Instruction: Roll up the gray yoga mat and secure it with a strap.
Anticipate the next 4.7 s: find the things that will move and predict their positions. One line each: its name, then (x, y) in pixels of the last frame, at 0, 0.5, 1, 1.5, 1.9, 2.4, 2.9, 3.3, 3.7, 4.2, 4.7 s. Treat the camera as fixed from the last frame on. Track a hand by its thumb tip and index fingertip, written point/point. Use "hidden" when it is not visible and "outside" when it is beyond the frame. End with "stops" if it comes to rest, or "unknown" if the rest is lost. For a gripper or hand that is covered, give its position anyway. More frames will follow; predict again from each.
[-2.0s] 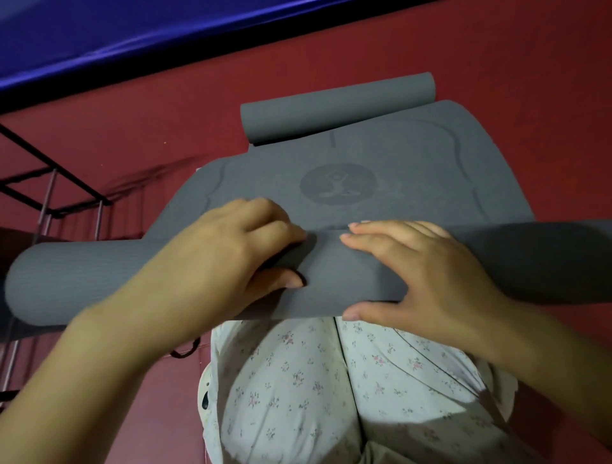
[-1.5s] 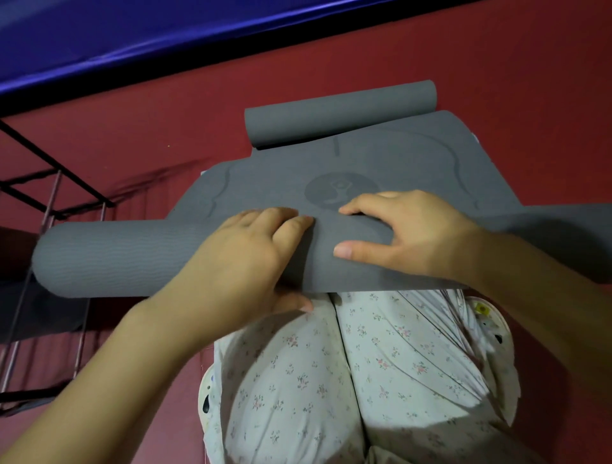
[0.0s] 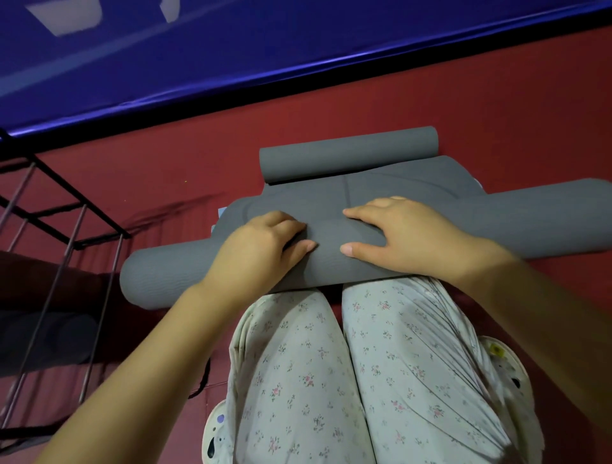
gray yoga mat: (327, 247) (322, 237) (341, 254) (364, 354) (356, 340) (360, 318) (360, 298) (350, 274) (344, 267) (346, 252) (345, 245)
left hand: (316, 240)/(301, 231) (324, 287)/(305, 217) (302, 305)/(287, 242) (330, 436)/(309, 339) (331, 395)/(330, 333) (333, 352)/(337, 256) (321, 361)/(318, 272) (345, 304)/(336, 226) (330, 250)/(322, 232) (326, 239)/(308, 229) (308, 304)/(295, 233)
right hand: (340, 246)/(337, 204) (329, 236)/(333, 202) (348, 297)/(335, 210) (388, 430)/(347, 297) (380, 371)/(365, 305) (369, 346)/(356, 278) (364, 280)/(345, 256) (371, 271)/(361, 245) (365, 259)/(359, 228) (344, 215)/(345, 210) (333, 206)/(344, 211)

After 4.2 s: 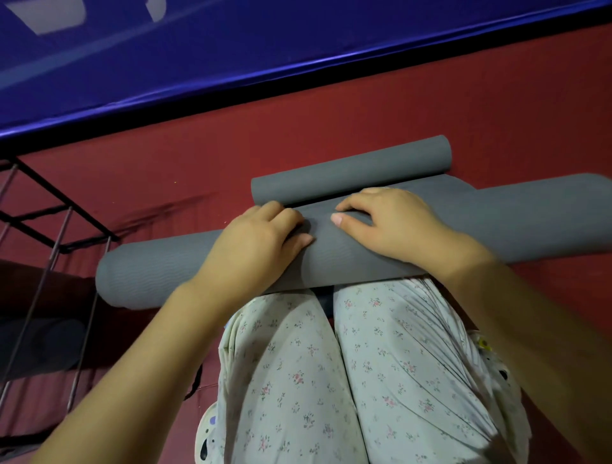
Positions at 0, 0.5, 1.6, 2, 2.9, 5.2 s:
gray yoga mat: (333, 249) (333, 242) (357, 341) (333, 315) (329, 277) (321, 362)
left hand: (312, 235)/(295, 226) (297, 301)/(283, 231) (325, 403)/(317, 317) (318, 351)/(319, 295) (326, 307)/(316, 230) (290, 450)/(273, 323)
right hand: (330, 211)/(332, 207) (320, 203)/(331, 208) (380, 402)/(343, 278) (346, 315)/(350, 270) (345, 227)/(343, 228) (340, 453)/(311, 289)

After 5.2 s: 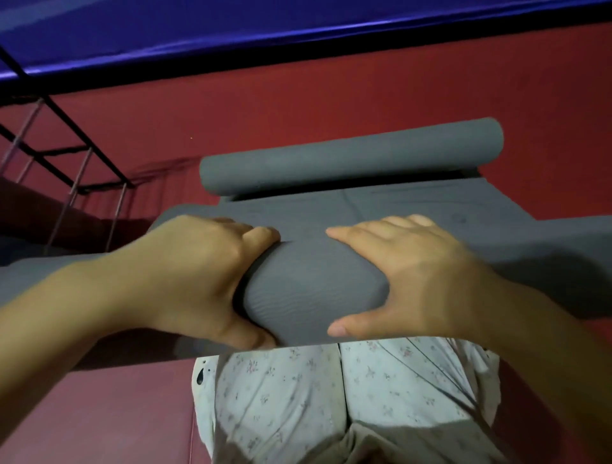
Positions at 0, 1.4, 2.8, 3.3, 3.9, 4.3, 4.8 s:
gray yoga mat: (316, 282) (318, 211) (304, 189) (288, 187) (300, 313) (303, 291) (313, 277)
left hand: (280, 342)/(275, 252) (300, 242)/(298, 166) (262, 251)/(256, 170) (241, 241)/(243, 145) (227, 373)/(266, 273) (217, 312)/(256, 259) (276, 205)/(308, 179)
right hand: (323, 347)/(314, 222) (319, 155)/(333, 177) (308, 206)/(311, 146) (309, 216)/(283, 128) (329, 307)/(303, 229) (334, 244)/(331, 235) (339, 214)/(327, 224)

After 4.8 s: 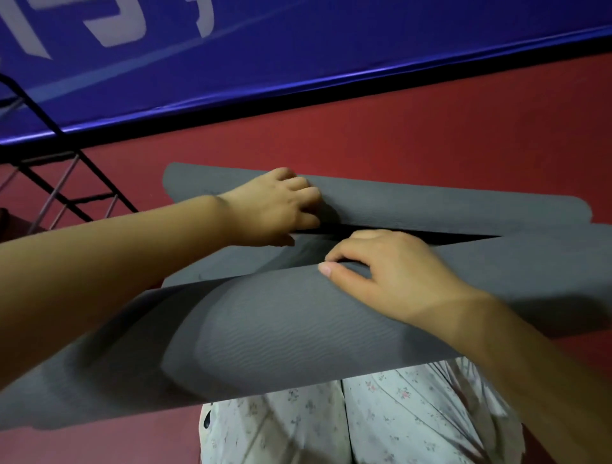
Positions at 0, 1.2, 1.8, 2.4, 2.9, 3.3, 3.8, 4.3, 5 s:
gray yoga mat: (311, 316) (314, 274) (321, 250) (331, 242) (348, 244) (364, 238) (356, 223) (346, 229) (325, 250)
left hand: (277, 246)/(306, 222) (281, 167)/(329, 160) (271, 121)/(312, 103) (296, 182)/(319, 171) (319, 184)/(342, 159) (389, 130)/(367, 133) (359, 171)/(371, 158) (317, 176)/(305, 197) (326, 188)/(317, 209)
right hand: (325, 260)/(321, 266) (322, 255)/(324, 212) (327, 207)/(341, 218) (333, 205)/(340, 203) (363, 284)/(372, 204) (363, 278)/(373, 191) (344, 251)/(365, 192) (361, 271)/(356, 195) (365, 285)/(356, 212)

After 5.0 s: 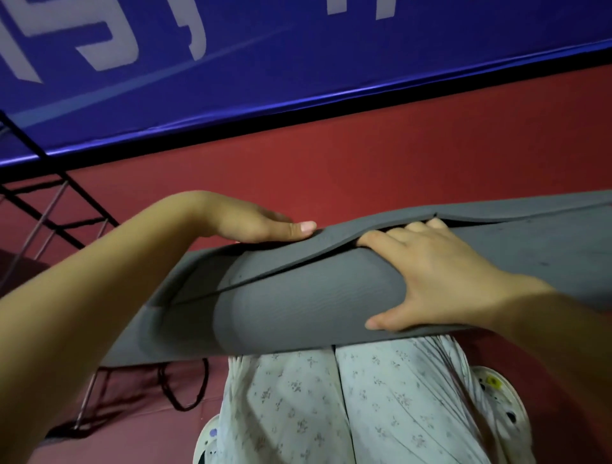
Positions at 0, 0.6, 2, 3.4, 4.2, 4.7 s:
gray yoga mat: (320, 292) (309, 282) (320, 247) (283, 179) (271, 248) (218, 379)
left hand: (319, 228)/(311, 244) (279, 364)/(275, 257) (276, 237)/(270, 229) outside (128, 80)/(175, 51) outside
right hand: (364, 332)/(351, 250) (340, 253)/(335, 231) (357, 274)/(348, 280) outside/(287, 41) outside/(299, 7) outside/(190, 60)

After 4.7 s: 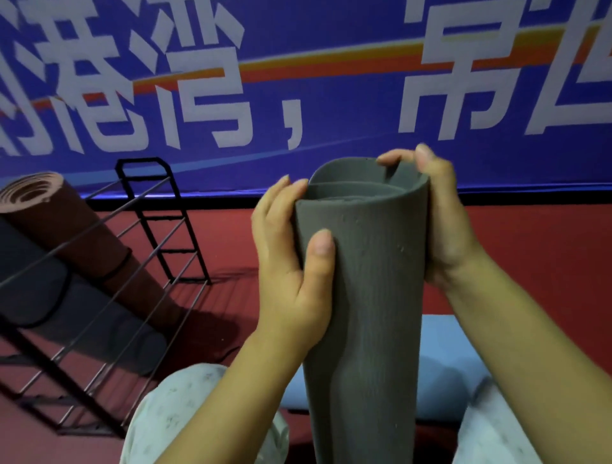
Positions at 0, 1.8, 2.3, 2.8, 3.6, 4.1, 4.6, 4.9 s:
gray yoga mat: (368, 320) (351, 191) (300, 274) (248, 301) (245, 300) (268, 238) (315, 211) (317, 209)
black elastic strap: (222, 407) (222, 407) (222, 407) (222, 407) (204, 385) (252, 207) (317, 170) (321, 180)
left hand: (322, 228)/(308, 188) (322, 207)/(310, 100) unknown
right hand: (409, 157)/(376, 182) (337, 80)/(320, 33) (294, 261)/(293, 225) (231, 322)/(220, 298) (238, 318)/(232, 296) (265, 209)/(272, 192) (328, 146)/(328, 162) (317, 166)/(329, 163)

